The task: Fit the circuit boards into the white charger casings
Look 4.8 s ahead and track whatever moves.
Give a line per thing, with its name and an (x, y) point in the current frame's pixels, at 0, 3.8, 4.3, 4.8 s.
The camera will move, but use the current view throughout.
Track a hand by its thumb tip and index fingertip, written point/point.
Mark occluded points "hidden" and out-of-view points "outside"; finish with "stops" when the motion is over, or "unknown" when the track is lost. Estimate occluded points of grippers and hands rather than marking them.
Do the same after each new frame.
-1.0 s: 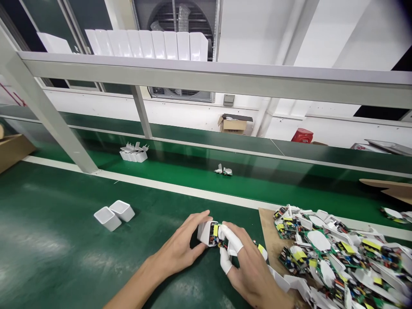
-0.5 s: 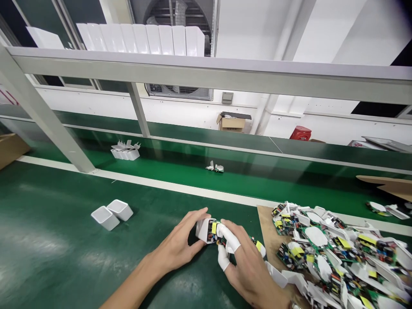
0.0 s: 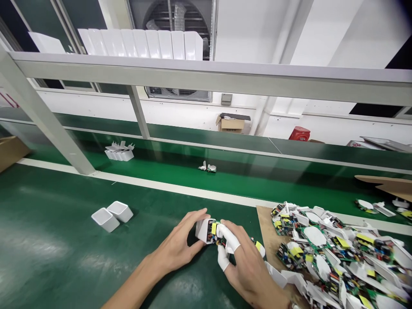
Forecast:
circuit board with plug cap: (368, 207) (368, 207) (360, 169) outside
right hand: (228, 245)/(220, 225) (301, 178)/(303, 174) (320, 191)/(322, 189) outside

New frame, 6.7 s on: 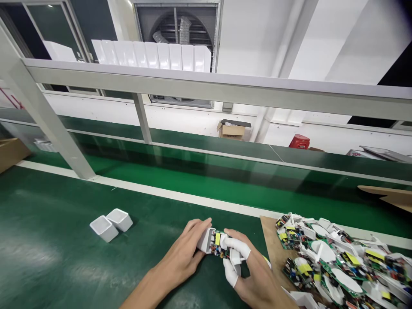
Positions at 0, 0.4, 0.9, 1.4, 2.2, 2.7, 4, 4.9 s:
white charger casing: (206, 241) (205, 242) (205, 244) (205, 245) (206, 246) (215, 248) (212, 250) (218, 250)
circuit board with plug cap: (221, 245) (219, 245) (219, 246) (219, 247) (220, 247) (210, 251) (203, 246) (214, 229)
left hand: (199, 247)/(211, 220) (205, 248)/(209, 218) (204, 250)/(211, 220) (206, 252)/(212, 221) (209, 254)/(214, 222) (208, 260)/(216, 224) (211, 253)/(213, 233) (219, 263)/(215, 226)
right hand: (235, 259)/(224, 237) (234, 261)/(224, 241) (236, 263)/(223, 237) (234, 259)/(224, 237) (236, 261)/(225, 234) (228, 257)/(220, 238) (226, 264)/(214, 247) (223, 245)/(215, 246)

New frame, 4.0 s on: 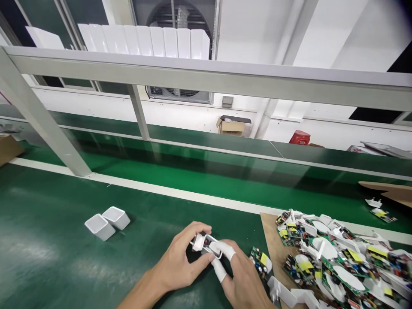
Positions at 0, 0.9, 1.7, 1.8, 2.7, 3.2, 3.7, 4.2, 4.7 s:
white charger casing: (211, 247) (218, 247) (216, 254) (218, 255) (219, 241) (243, 212) (243, 217) stops
circuit board with plug cap: (202, 244) (213, 226) (213, 249) (216, 250) (223, 232) (249, 204) hidden hidden hidden
white charger casing: (117, 217) (117, 217) (117, 217) (117, 217) (117, 217) (117, 217) (119, 219) (211, 238) (212, 233)
circuit board with plug cap: (260, 260) (260, 260) (260, 260) (260, 260) (260, 260) (250, 251) (226, 263) (224, 254) (231, 237)
left hand: (211, 251)/(212, 231) (218, 261)/(214, 224) (220, 261)/(219, 253) (219, 262)/(223, 251) (226, 252)/(230, 237) (250, 221)/(255, 210) (131, 216)/(130, 206) (209, 249)/(209, 254) (213, 249)/(213, 212)
right hand: (226, 262)/(213, 244) (223, 243)/(214, 244) (213, 263)/(219, 227) (213, 263)/(219, 226) (237, 272)/(235, 230) (261, 264)/(250, 245) (238, 278)/(223, 252) (243, 269)/(227, 239) (246, 252)/(242, 229)

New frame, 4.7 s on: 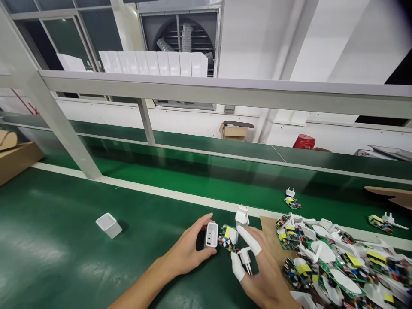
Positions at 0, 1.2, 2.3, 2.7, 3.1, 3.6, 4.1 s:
white charger casing: (211, 235) (213, 241) (215, 244) (215, 243) (214, 245) (217, 242) (220, 248)
circuit board with plug cap: (228, 238) (222, 244) (214, 237) (216, 226) (209, 236) (217, 232) (224, 227)
left hand: (211, 250)/(212, 214) (213, 251)/(218, 218) (209, 246)/(212, 217) (209, 238)/(208, 211) (207, 230)/(212, 216) (219, 255)/(210, 213) (229, 275)/(221, 226)
right hand: (242, 252)/(238, 229) (237, 255)/(230, 232) (227, 255)/(218, 240) (227, 253)/(217, 239) (224, 255)/(215, 243) (222, 251)/(217, 240) (229, 241)/(222, 238)

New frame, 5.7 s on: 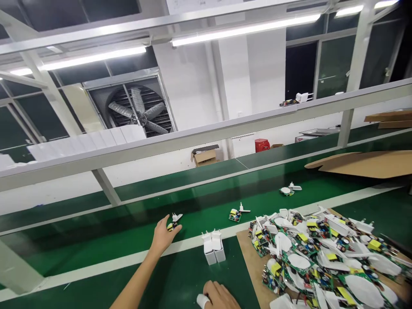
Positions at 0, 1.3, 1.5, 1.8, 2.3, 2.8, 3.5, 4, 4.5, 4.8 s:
white charger casing: outside outside outside outside outside (172, 294) (173, 296) (175, 301) (179, 300) (181, 300)
circuit board with plug cap: (173, 225) (249, 269) stops
circuit board with plug cap: (236, 215) (214, 212) (195, 217) (171, 299) outside outside (197, 292) (184, 299) (191, 297) (191, 296)
left hand: (182, 222)/(176, 217) (214, 213)/(211, 210) (194, 219)/(192, 211) outside/(177, 264) outside outside/(191, 265) outside/(180, 264) outside/(183, 263) outside/(187, 263) outside/(188, 263)

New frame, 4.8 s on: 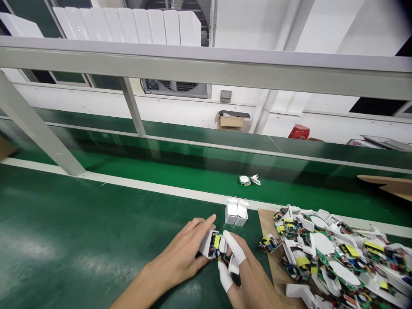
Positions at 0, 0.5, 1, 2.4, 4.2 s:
white charger casing: (207, 244) (210, 243) (219, 250) (211, 253) (226, 263)
circuit board with plug cap: (219, 245) (220, 245) (219, 249) (203, 243) (218, 251)
left hand: (205, 252)/(217, 216) (208, 253)/(218, 216) (212, 265)/(222, 222) (207, 251)/(201, 243) (228, 276)/(223, 259)
right hand: (229, 263)/(225, 233) (229, 263)/(224, 232) (231, 258)/(224, 236) (220, 263)/(209, 248) (208, 269)/(219, 225)

